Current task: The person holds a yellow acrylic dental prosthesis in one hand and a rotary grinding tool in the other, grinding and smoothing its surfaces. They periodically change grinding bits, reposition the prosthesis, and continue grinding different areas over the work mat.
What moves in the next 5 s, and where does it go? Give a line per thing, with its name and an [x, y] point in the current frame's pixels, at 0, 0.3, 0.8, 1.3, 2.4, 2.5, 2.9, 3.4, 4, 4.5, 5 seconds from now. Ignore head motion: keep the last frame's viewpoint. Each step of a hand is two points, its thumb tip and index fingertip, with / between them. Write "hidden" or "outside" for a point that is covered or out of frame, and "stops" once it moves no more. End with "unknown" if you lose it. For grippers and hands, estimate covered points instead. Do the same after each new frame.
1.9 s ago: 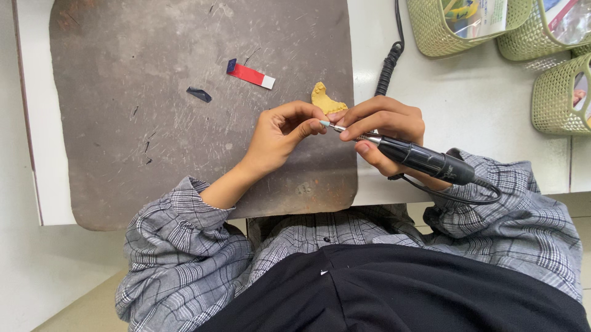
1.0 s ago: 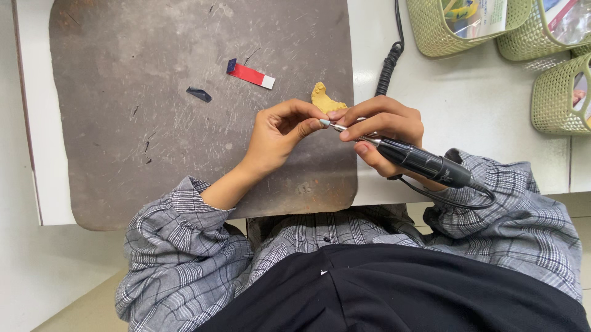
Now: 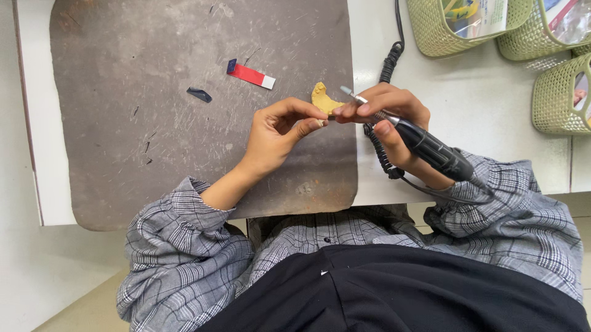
black rotary grinding handpiece: [420, 143] [400, 132] [367, 135] [393, 124] [397, 116] [398, 116] [397, 118] [400, 111] stops
yellow dental arch model: [324, 101] [325, 101] [323, 102] [329, 107] [330, 110] [330, 108] [328, 111] [323, 117] stops
small white tooth crown: [325, 122] [320, 120] [315, 106] hidden [320, 117] [320, 115] [319, 117] [324, 114] [323, 111] stops
left hand: [316, 123]/[319, 116] [318, 120]/[317, 111] [312, 111]/[312, 101] [310, 118]/[313, 107] [312, 119]/[316, 108] [312, 117]/[316, 107] [309, 121]/[313, 113] [323, 132]/[317, 111] [326, 130]/[317, 106] stops
right hand: [379, 121]/[364, 112] [350, 112]/[356, 102] [333, 119]/[338, 104] [338, 109]/[353, 106] [340, 110]/[354, 107] [339, 109]/[354, 106] [339, 111]/[354, 108] [343, 112]/[357, 106] stops

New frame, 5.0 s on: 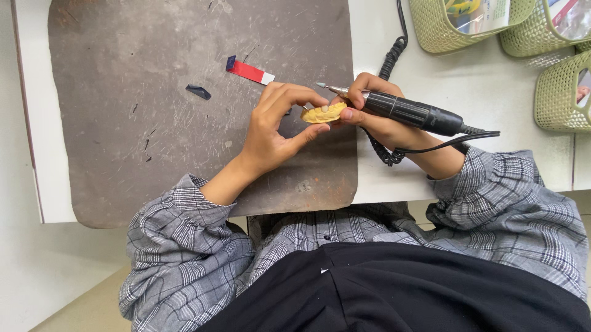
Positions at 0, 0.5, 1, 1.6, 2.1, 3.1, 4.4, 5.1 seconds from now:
black rotary grinding handpiece: [402, 109] [399, 108] [403, 114] [398, 138] [405, 130] [407, 128] [409, 96] [409, 96]
small white tooth crown: [325, 108] [325, 109] [330, 104] [332, 116] [334, 112] [330, 112] [359, 98] [361, 96]
left hand: [326, 128]/[317, 105] [326, 128]/[320, 105] [320, 117]/[304, 83] [323, 127]/[308, 89] [321, 122]/[305, 87] [323, 130]/[300, 98] [321, 133]/[306, 97] [318, 132]/[303, 96]
right hand: [345, 112]/[355, 106] [344, 114]/[352, 108] [343, 119]/[359, 106] [340, 124]/[359, 118] [343, 117]/[364, 110] [344, 117]/[367, 106] [366, 100]/[377, 95] [368, 98]/[379, 97]

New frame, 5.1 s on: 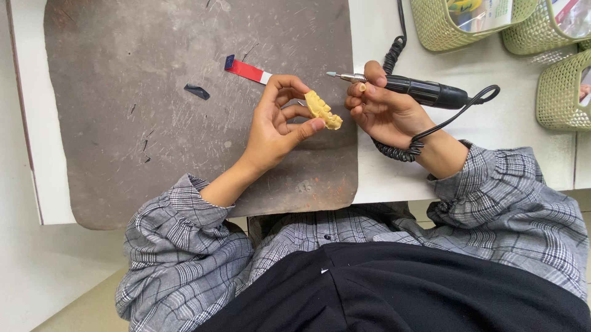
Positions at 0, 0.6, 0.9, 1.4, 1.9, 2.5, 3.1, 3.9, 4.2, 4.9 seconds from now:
black rotary grinding handpiece: [410, 88] [407, 88] [413, 95] [419, 114] [408, 126] [406, 131] [408, 121] [406, 124] [407, 135] [412, 132]
yellow dental arch model: [322, 111] [320, 111] [321, 111] [325, 103] [323, 106] [324, 108] [324, 108] [323, 103] [320, 107] [325, 128]
small white tooth crown: [362, 88] [363, 91] [352, 104] [342, 110] [336, 114] [336, 120] [337, 120] [336, 113] [332, 112] [336, 126]
left hand: [318, 124]/[303, 87] [318, 123]/[302, 88] [320, 123]/[304, 87] [327, 123]/[309, 83] [326, 125]/[309, 86] [325, 126]/[316, 86] [325, 124]/[317, 84] [326, 122]/[312, 83] [322, 123]/[310, 100] [323, 136]/[325, 156]
right hand: [368, 89]/[379, 88] [369, 92]/[380, 89] [359, 103]/[375, 91] [352, 109]/[376, 98] [344, 113]/[368, 110] [341, 121]/[363, 117] [342, 121]/[362, 114] [342, 114]/[365, 109] [347, 113]/[366, 110] [348, 122]/[370, 111]

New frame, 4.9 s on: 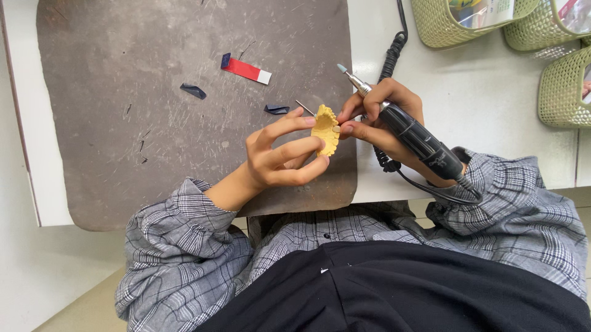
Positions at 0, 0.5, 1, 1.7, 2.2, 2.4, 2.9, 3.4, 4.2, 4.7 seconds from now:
black rotary grinding handpiece: [412, 134] [411, 133] [408, 138] [408, 138] [407, 138] [407, 137] [400, 136] [371, 145] [379, 143] [415, 166]
yellow dental arch model: [325, 131] [324, 128] [325, 128] [329, 131] [332, 130] [333, 129] [330, 122] [322, 110] [330, 104] [330, 104]
small white tooth crown: [336, 129] [336, 128] [333, 128] [328, 128] [329, 126] [328, 126] [322, 125] [312, 115] [314, 110] [330, 127]
left hand: [323, 139]/[325, 159] [321, 138]/[319, 152] [321, 141]/[302, 141] [326, 144]/[314, 113] [325, 142]/[326, 118] [325, 141]/[325, 117] [318, 127]/[315, 120] [307, 117]/[307, 113] [307, 111]/[312, 105] [321, 127]/[325, 123]
right hand: [348, 125]/[370, 113] [348, 125]/[368, 115] [347, 128]/[368, 113] [346, 130]/[367, 110] [345, 131]/[368, 111] [345, 130]/[367, 110] [338, 128]/[361, 112] [332, 129]/[346, 118] [336, 139]/[348, 111] [364, 155]/[349, 143]

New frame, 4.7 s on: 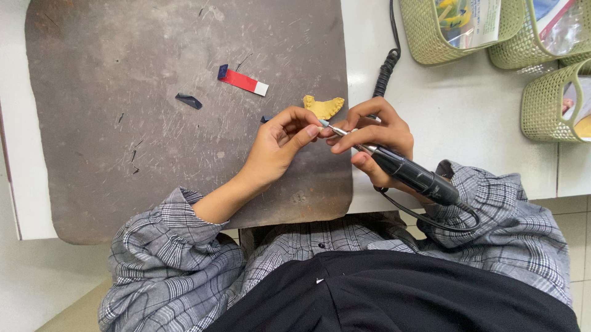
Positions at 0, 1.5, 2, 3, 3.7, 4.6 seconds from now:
black rotary grinding handpiece: [403, 169] [410, 167] [411, 167] [414, 161] [413, 162] [425, 137]
small white tooth crown: [320, 129] [319, 138] [321, 137] [321, 135] [320, 136] [312, 120]
left hand: [311, 129]/[316, 125] [313, 137]/[316, 130] [313, 136]/[317, 130] [314, 135]/[317, 128] [314, 136]/[317, 129] [309, 125]/[308, 115]
right hand: [354, 157]/[339, 145] [349, 147]/[351, 142] [348, 146]/[350, 141] [352, 142]/[355, 137] [350, 143]/[353, 139] [377, 112]/[370, 104]

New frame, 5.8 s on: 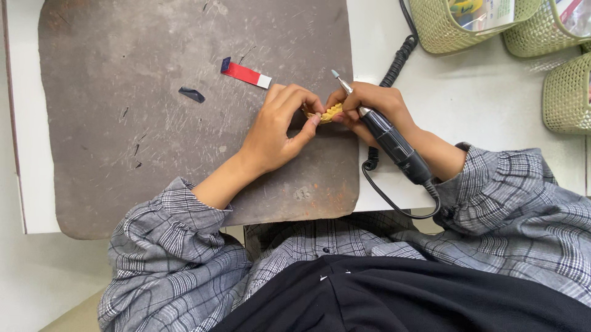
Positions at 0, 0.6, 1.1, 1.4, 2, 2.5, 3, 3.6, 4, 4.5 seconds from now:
black rotary grinding handpiece: [390, 138] [394, 142] [395, 144] [398, 143] [403, 142] [401, 145] [411, 137] [411, 133] [410, 134] [416, 140]
yellow dental arch model: [328, 114] [330, 117] [328, 120] [329, 121] [328, 124] [328, 125] [326, 123] [324, 124] [326, 127] [333, 143]
small white tooth crown: [319, 115] [321, 117] [318, 120] [321, 121] [320, 125] [321, 126] [325, 119] [324, 119] [321, 121] [323, 141]
left hand: [316, 120]/[317, 110] [316, 118]/[312, 112] [312, 119]/[311, 113] [313, 122]/[310, 115] [313, 128]/[310, 119] [315, 130]/[312, 120] [326, 137]/[316, 114] [326, 139]/[318, 111] [324, 140]/[315, 115] [317, 139]/[314, 137]
right hand: [335, 116]/[353, 113] [336, 121]/[357, 120] [336, 122]/[356, 122] [337, 124]/[356, 121] [340, 127]/[360, 124] [338, 129]/[359, 125] [343, 122]/[366, 118] [343, 128]/[364, 118] [344, 130]/[365, 120] [349, 139]/[370, 127]

